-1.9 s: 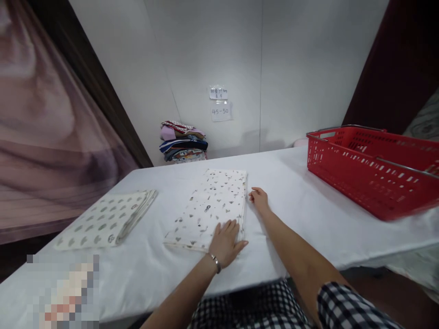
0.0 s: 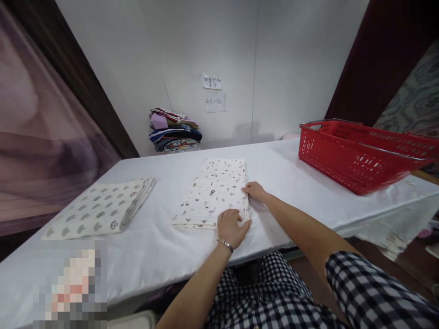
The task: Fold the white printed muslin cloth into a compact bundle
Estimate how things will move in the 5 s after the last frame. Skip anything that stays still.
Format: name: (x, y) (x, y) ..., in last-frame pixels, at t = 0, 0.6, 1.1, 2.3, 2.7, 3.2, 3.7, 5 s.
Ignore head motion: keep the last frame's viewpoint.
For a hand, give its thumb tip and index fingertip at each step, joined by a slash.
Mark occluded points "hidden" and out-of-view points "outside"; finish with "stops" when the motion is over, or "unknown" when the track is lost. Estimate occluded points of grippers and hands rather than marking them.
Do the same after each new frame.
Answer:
left hand: (248, 222)/(242, 223) (245, 220)/(247, 222) (250, 222)/(249, 223) (251, 230)/(249, 224) (250, 230)/(249, 224) (250, 230)/(249, 224) (249, 230)/(249, 224) (221, 241)/(220, 222)
right hand: (242, 190)/(246, 192) (245, 189)/(247, 192) (245, 189)/(247, 192) (246, 182)/(246, 184) (244, 179)/(245, 181) (245, 178)/(246, 179) (246, 176)/(246, 177) (250, 240)/(238, 226)

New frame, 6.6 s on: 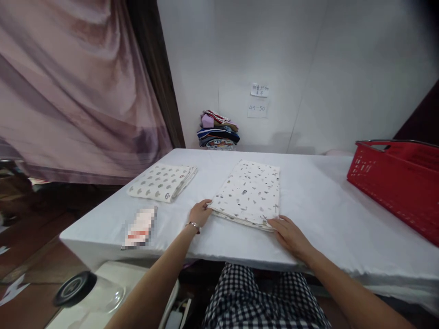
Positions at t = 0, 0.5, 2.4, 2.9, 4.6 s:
white muslin cloth with small prints: (251, 190) (254, 198) (256, 185) (255, 185) (250, 181)
left hand: (209, 209)/(211, 202) (210, 233)/(220, 223) unknown
right hand: (278, 231)/(266, 222) (295, 255)/(281, 243) (278, 174)/(280, 173) (277, 176)/(278, 169) (268, 189)/(269, 181)

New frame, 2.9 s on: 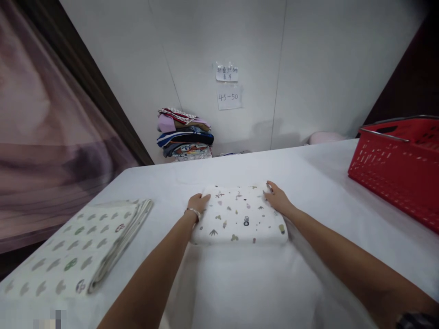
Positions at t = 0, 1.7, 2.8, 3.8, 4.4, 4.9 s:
white muslin cloth with small prints: (239, 213) (230, 215) (223, 217) stops
left hand: (210, 196)/(208, 202) (207, 191)/(199, 187) (204, 216)/(191, 212) (250, 241)/(247, 232) (255, 247)/(250, 231) (252, 240)/(250, 233)
right hand: (266, 196)/(267, 182) (257, 232)/(257, 209) (258, 233)/(255, 233) (260, 231)/(265, 237) (260, 234)/(264, 238) (260, 236)/(264, 240)

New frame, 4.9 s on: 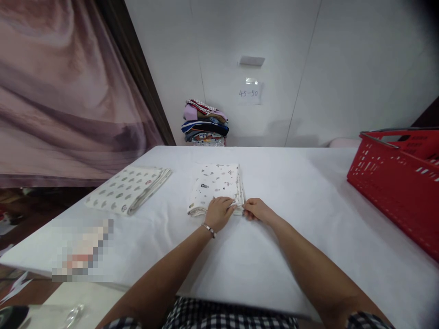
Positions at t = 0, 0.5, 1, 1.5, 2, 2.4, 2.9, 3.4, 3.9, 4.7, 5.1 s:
left hand: (235, 206)/(236, 202) (238, 212)/(238, 202) (236, 205)/(235, 204) (236, 200)/(234, 203) (240, 208)/(239, 206) (238, 214)/(241, 206) (193, 215)/(189, 203) (195, 212)/(193, 203) (195, 209)/(193, 202) (188, 211)/(187, 200) (191, 207)/(187, 201)
right hand: (243, 207)/(245, 210) (246, 204)/(247, 206) (244, 206)/(246, 209) (242, 206)/(245, 209) (243, 206)/(244, 209) (239, 202)/(244, 210) (237, 205)/(244, 210) (238, 205)/(244, 210) (239, 206)/(244, 210) (235, 205)/(241, 212) (236, 200)/(242, 208)

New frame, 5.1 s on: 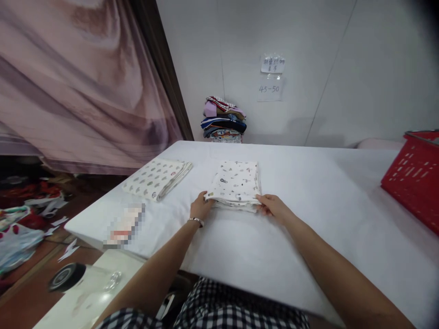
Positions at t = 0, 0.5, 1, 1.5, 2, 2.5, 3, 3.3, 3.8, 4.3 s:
white muslin cloth with small prints: (235, 183) (232, 183) (230, 184) (230, 184) (229, 185) (232, 188) (233, 190) stops
left hand: (212, 198)/(208, 193) (209, 198)/(207, 192) (209, 199)/(208, 192) (209, 198)/(208, 192) (209, 199)/(207, 192) (211, 207)/(212, 192) (211, 212)/(217, 210) (216, 212)/(219, 203) (218, 211)/(225, 201) (235, 212)/(242, 204)
right hand: (256, 196)/(261, 204) (251, 202)/(254, 208) (247, 203)/(253, 209) (247, 206)/(254, 210) (247, 201)/(250, 201) (257, 205)/(263, 202) (259, 207)/(264, 206) (261, 202)/(263, 207) stops

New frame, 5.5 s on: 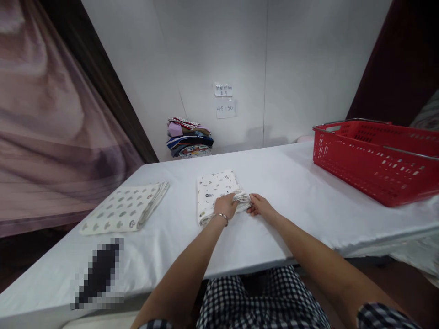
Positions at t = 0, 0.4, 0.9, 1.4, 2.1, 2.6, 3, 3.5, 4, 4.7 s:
left hand: (236, 200)/(236, 198) (238, 203)/(238, 200) (238, 200)/(237, 199) (243, 202)/(240, 196) (246, 204)/(245, 200) (241, 205)/(245, 199) (216, 214)/(216, 202) (225, 215)/(227, 210) (237, 219)/(238, 209) (237, 234)/(226, 217)
right hand: (250, 195)/(247, 197) (249, 201)/(249, 196) (248, 203)/(248, 196) (252, 202)/(250, 199) (251, 200)/(251, 198) (245, 195)/(247, 191) (242, 187)/(244, 187) (237, 180)/(238, 181) stops

